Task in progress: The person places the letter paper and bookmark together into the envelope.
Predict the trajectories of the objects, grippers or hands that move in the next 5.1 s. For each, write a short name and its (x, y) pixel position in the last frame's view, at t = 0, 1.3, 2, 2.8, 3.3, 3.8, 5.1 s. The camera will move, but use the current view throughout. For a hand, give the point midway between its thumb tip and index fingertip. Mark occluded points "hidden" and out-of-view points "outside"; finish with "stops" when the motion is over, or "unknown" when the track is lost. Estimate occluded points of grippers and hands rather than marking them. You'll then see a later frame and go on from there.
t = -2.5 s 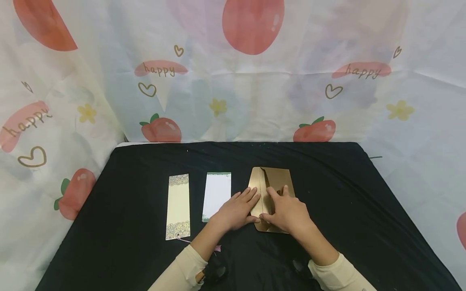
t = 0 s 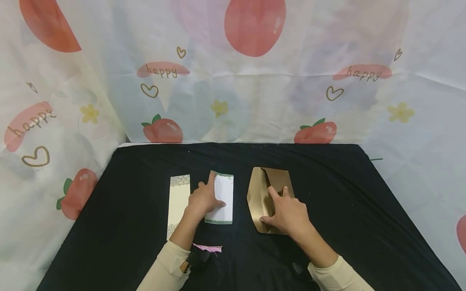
white letter paper with green borders: (220, 199) (246, 187) (255, 193) (258, 195) (260, 196) (260, 196) (264, 196)
gold-brown envelope: (272, 200) (272, 199) (269, 201) (266, 202) (263, 203) (263, 203) (267, 201)
left hand: (228, 189) (250, 187) (259, 193) (263, 193) (269, 197) (269, 197) (256, 190)
right hand: (273, 204) (272, 204) (269, 206) (266, 207) (263, 207) (263, 207) (267, 206)

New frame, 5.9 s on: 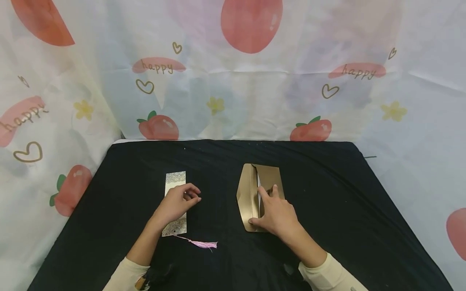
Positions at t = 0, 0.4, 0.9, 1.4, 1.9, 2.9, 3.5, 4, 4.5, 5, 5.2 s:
cream bookmark with pink tassel: (175, 203) (175, 203) (175, 203) (175, 203) (176, 203) (197, 200) (227, 199) (238, 197) (241, 198) (244, 198) (247, 198)
left hand: (209, 197) (195, 199) (186, 199) (179, 194) (183, 196) (207, 196) (233, 194) (245, 193) (247, 193) (250, 195) (253, 195)

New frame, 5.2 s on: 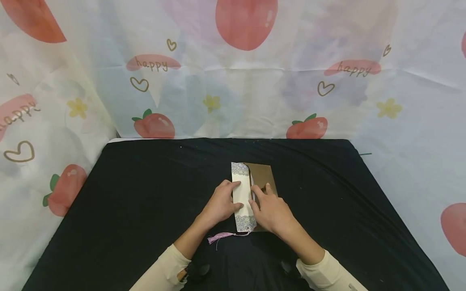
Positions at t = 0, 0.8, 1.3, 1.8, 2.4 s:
left hand: (250, 193) (254, 192) (259, 193) (260, 195) (256, 192)
right hand: (259, 194) (256, 198) (256, 199) (257, 201) (256, 204)

